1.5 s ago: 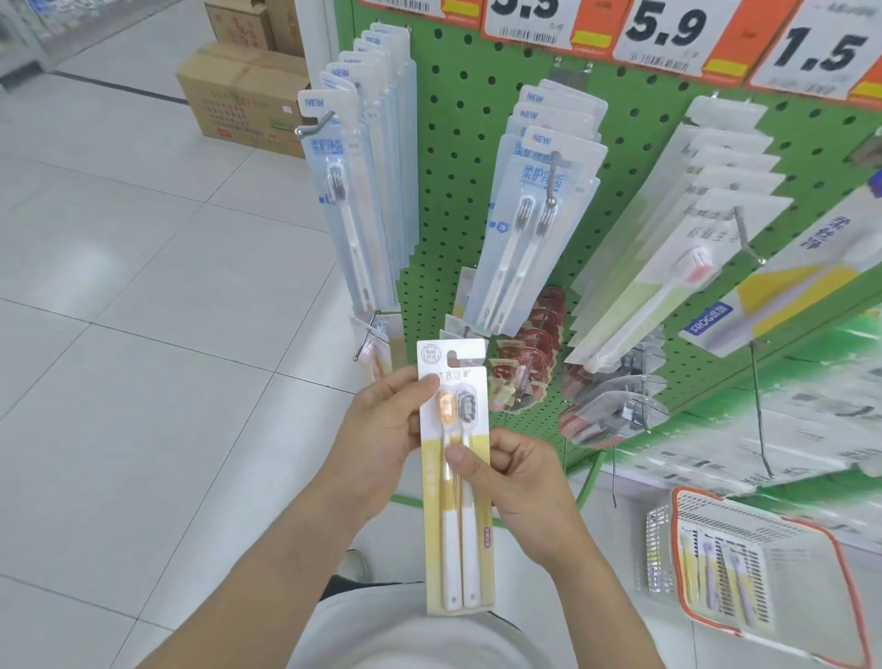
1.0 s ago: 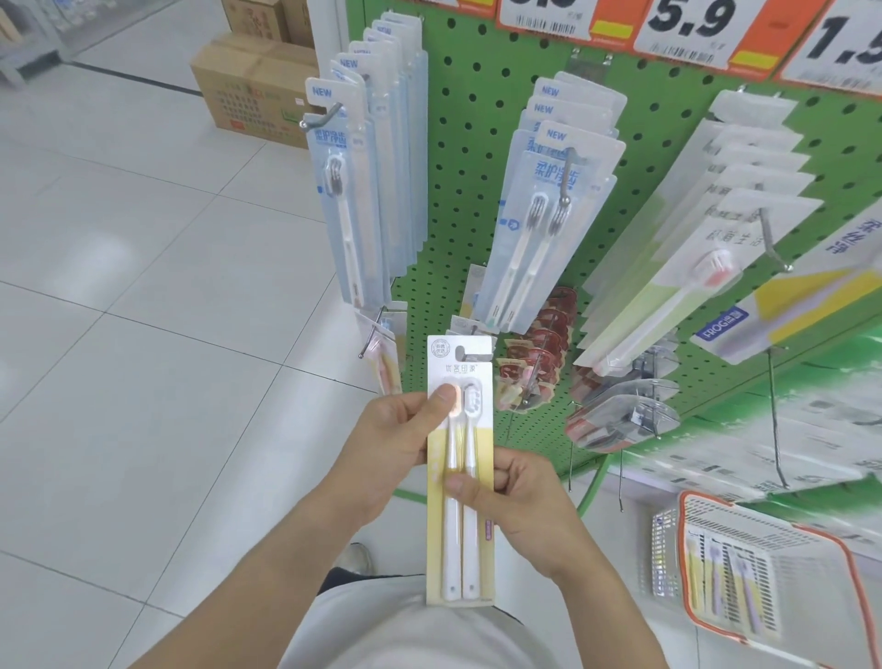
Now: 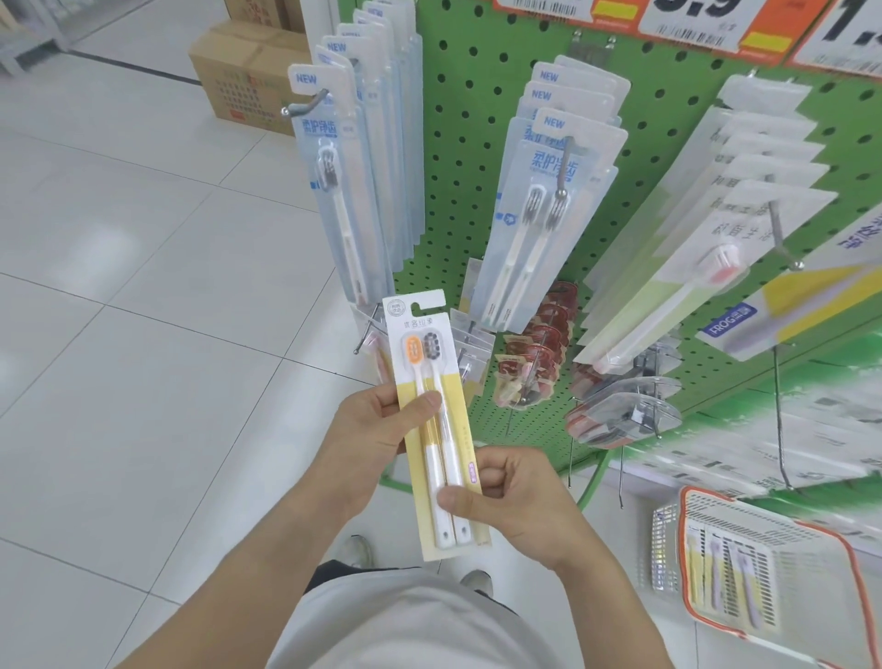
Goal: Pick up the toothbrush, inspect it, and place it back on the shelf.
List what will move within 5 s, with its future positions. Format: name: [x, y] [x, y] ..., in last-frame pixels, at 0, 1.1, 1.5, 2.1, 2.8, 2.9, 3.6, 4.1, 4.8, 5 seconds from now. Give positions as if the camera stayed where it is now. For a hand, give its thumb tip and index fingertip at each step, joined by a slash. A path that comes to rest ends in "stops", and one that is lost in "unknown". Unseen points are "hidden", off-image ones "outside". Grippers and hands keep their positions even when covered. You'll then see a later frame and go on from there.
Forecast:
yellow twin pack of orange and gray toothbrushes: [436, 425] [427, 436] [423, 438] [417, 468] [455, 462] [456, 469] [454, 485] [462, 473] [437, 449] [444, 440]
left hand: [433, 397]/[446, 397] [422, 411]/[429, 404] [423, 405]/[421, 394] [437, 385]/[431, 374] [440, 405]/[439, 364] [427, 389]/[442, 363] [419, 386]/[447, 381] [445, 398]/[468, 386] [433, 412]/[440, 403] [440, 406]/[451, 397]
right hand: [434, 492]/[438, 478] [462, 487]/[443, 515] [445, 510]/[433, 513] [428, 492]/[415, 476] [470, 461]/[470, 465] [472, 464]/[474, 471] [463, 489]/[476, 491] [477, 489]/[490, 493] [465, 536]/[460, 498] [469, 529]/[468, 496]

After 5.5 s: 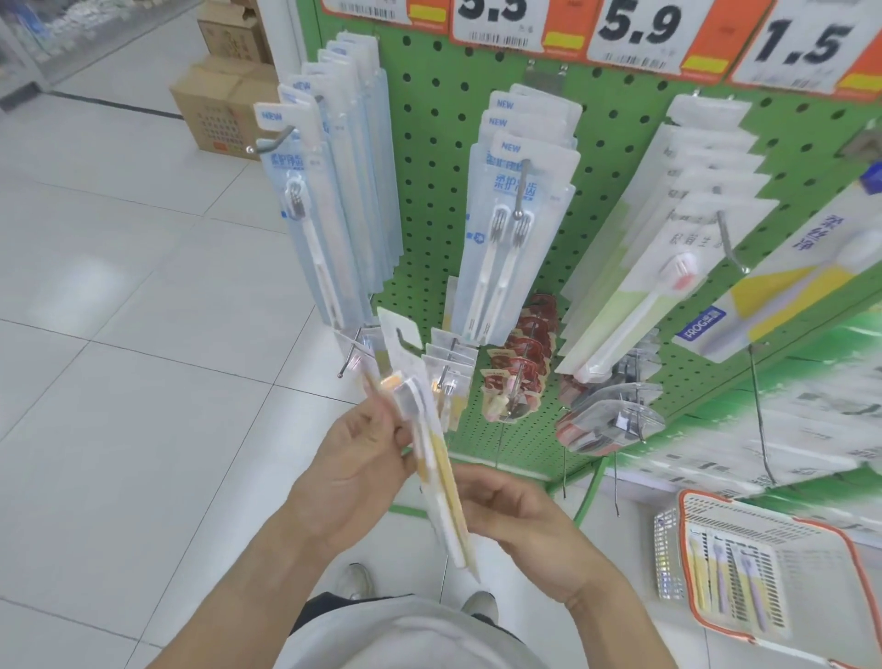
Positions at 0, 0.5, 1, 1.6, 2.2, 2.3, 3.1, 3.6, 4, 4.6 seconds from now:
yellow twin pack of orange and gray toothbrushes: [430, 441] [435, 452] [430, 443] [439, 399] [433, 404] [433, 404] [435, 402] [437, 412] [433, 404] hidden
yellow twin pack of blue and purple toothbrushes: [451, 302] [451, 302] [451, 302] [451, 302] [455, 300] [455, 301] [451, 292] [440, 312] [413, 321] [454, 437]
left hand: [401, 394]/[429, 408] [441, 421]/[434, 418] [422, 406]/[425, 409] [391, 375]/[404, 357] [443, 293]/[442, 283] [444, 286]/[445, 279] [435, 277]/[437, 274] [438, 296]/[438, 306] [405, 283]/[408, 288] [402, 326]/[402, 332]
right hand: [456, 504]/[433, 471] [448, 439]/[444, 443] [447, 422]/[448, 441] [456, 369]/[473, 353] [458, 362]/[465, 362] [458, 361]/[467, 361] [460, 360]/[469, 364] [461, 359]/[468, 365] [461, 358]/[468, 367] [460, 418]/[442, 435]

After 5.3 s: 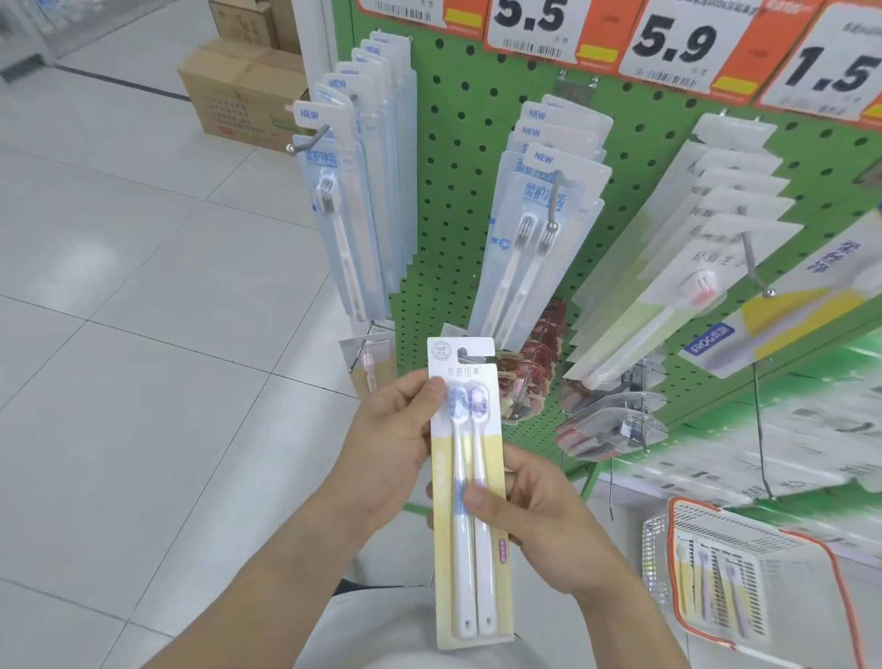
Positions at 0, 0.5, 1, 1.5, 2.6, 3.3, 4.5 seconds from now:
yellow twin pack of blue and purple toothbrushes: [470, 491] [471, 493] [460, 519] [444, 486] [408, 459] [404, 479] [451, 518]
left hand: [441, 383]/[467, 381] [419, 390]/[438, 408] [442, 412]/[464, 412] [427, 425]/[447, 411] [400, 440]/[411, 410] [388, 431]/[390, 403] [393, 394]/[441, 398]
right hand: [459, 481]/[445, 455] [463, 476]/[448, 449] [447, 498]/[436, 476] [442, 542]/[430, 506] [441, 544]/[428, 529] [438, 556]/[462, 567] [471, 501]/[466, 485]

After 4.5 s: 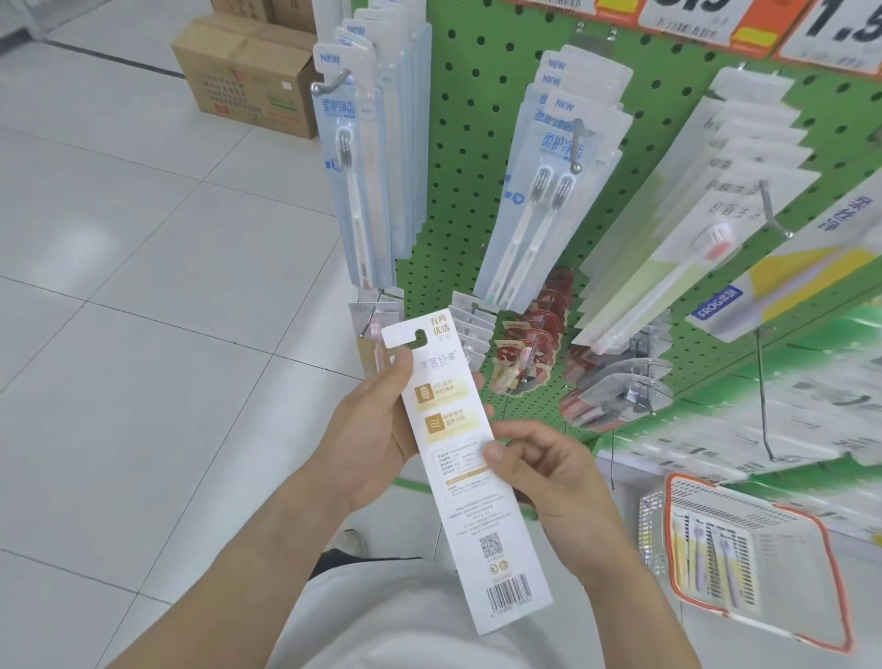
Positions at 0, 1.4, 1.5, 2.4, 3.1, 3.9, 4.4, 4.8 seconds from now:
yellow twin pack of blue and purple toothbrushes: [466, 469] [446, 428] [444, 427] [466, 445] [466, 440] [459, 419] [454, 371] [464, 352]
left hand: [409, 351]/[454, 358] [438, 387]/[441, 367] [434, 386]/[436, 367] [425, 372]/[446, 368] [475, 408]/[453, 379] [444, 374]/[449, 364] [446, 360]/[448, 349] [453, 338]/[446, 332]
right hand: [486, 453]/[480, 439] [458, 501]/[455, 459] [460, 516]/[451, 469] [489, 508]/[470, 484] [474, 459]/[446, 455] [474, 405]/[463, 407] [463, 402]/[461, 388] [473, 408]/[468, 401]

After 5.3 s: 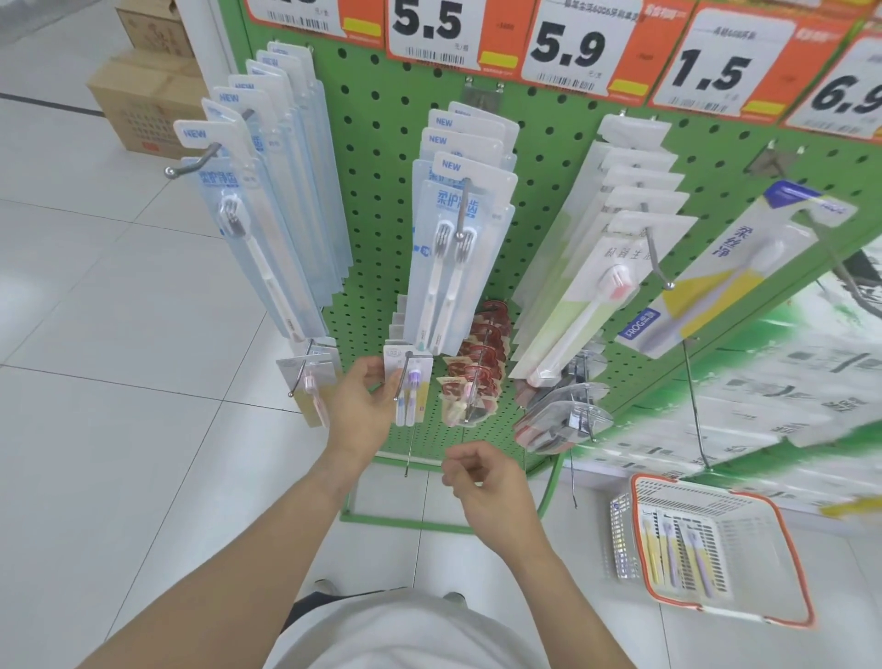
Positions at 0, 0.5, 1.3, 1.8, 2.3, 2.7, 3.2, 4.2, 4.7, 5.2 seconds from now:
pink toothbrush on red and yellow cartoon card: [467, 400] [467, 400] [470, 422] [476, 483] [453, 502] [432, 511] [423, 490] [410, 480] [411, 463] [406, 481]
left hand: [401, 370]/[390, 364] [395, 455]/[404, 449] [419, 464]/[426, 466] [470, 463]/[444, 430] [450, 475]/[438, 456] [426, 449]/[419, 436] [392, 438]/[397, 421] [375, 426]/[383, 413] [394, 449]/[374, 428] [394, 477]/[401, 448]
right hand: [452, 463]/[446, 456] [485, 419]/[495, 380] [490, 414]/[488, 417] [493, 443]/[489, 435] [484, 450]/[484, 444] [433, 483]/[437, 446] [427, 503]/[428, 506] [436, 546]/[421, 511] [436, 525]/[421, 511] [411, 553]/[414, 504]

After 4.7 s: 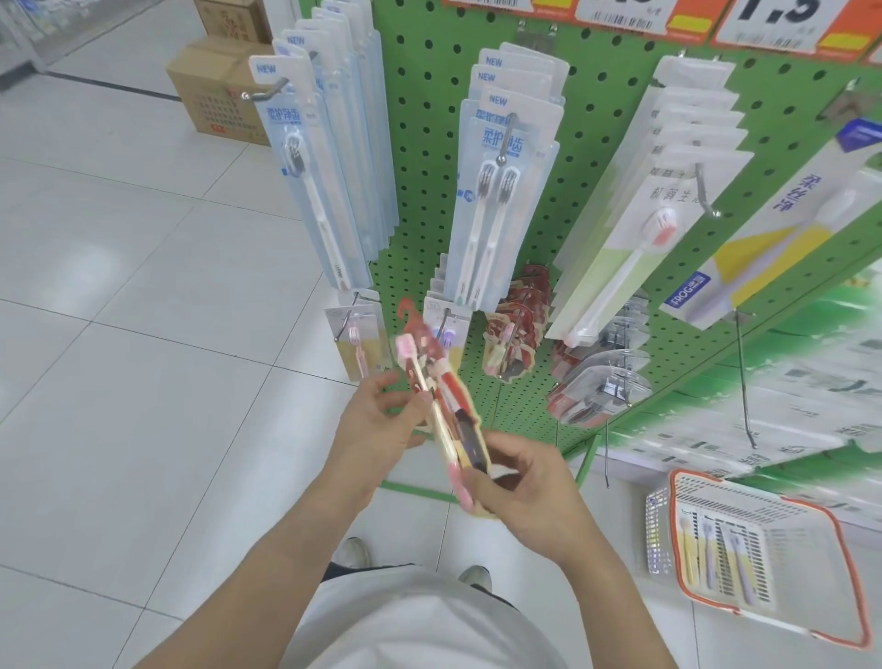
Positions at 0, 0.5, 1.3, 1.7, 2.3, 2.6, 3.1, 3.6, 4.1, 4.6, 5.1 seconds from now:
pink toothbrush on red and yellow cartoon card: [444, 412] [438, 427] [436, 444] [437, 447] [432, 440] [431, 433] [458, 410] [494, 420] [496, 437] [486, 441] [496, 395]
left hand: [428, 394]/[410, 376] [427, 419]/[435, 395] [384, 367]/[425, 392] [382, 368]/[419, 384] [379, 368]/[414, 377] [377, 362]/[415, 375] [415, 361]/[446, 370] [498, 420]/[483, 411] [473, 404]/[464, 369] [466, 397]/[475, 390] [491, 398]/[485, 352]
right hand: [464, 466]/[450, 450] [439, 484]/[444, 441] [470, 493]/[494, 483] [472, 488]/[466, 472] [472, 517]/[463, 460] [479, 490]/[482, 484] [494, 462]/[496, 439] [490, 438]/[479, 424] [499, 442]/[495, 443] [487, 442]/[484, 435] [508, 387]/[510, 390]

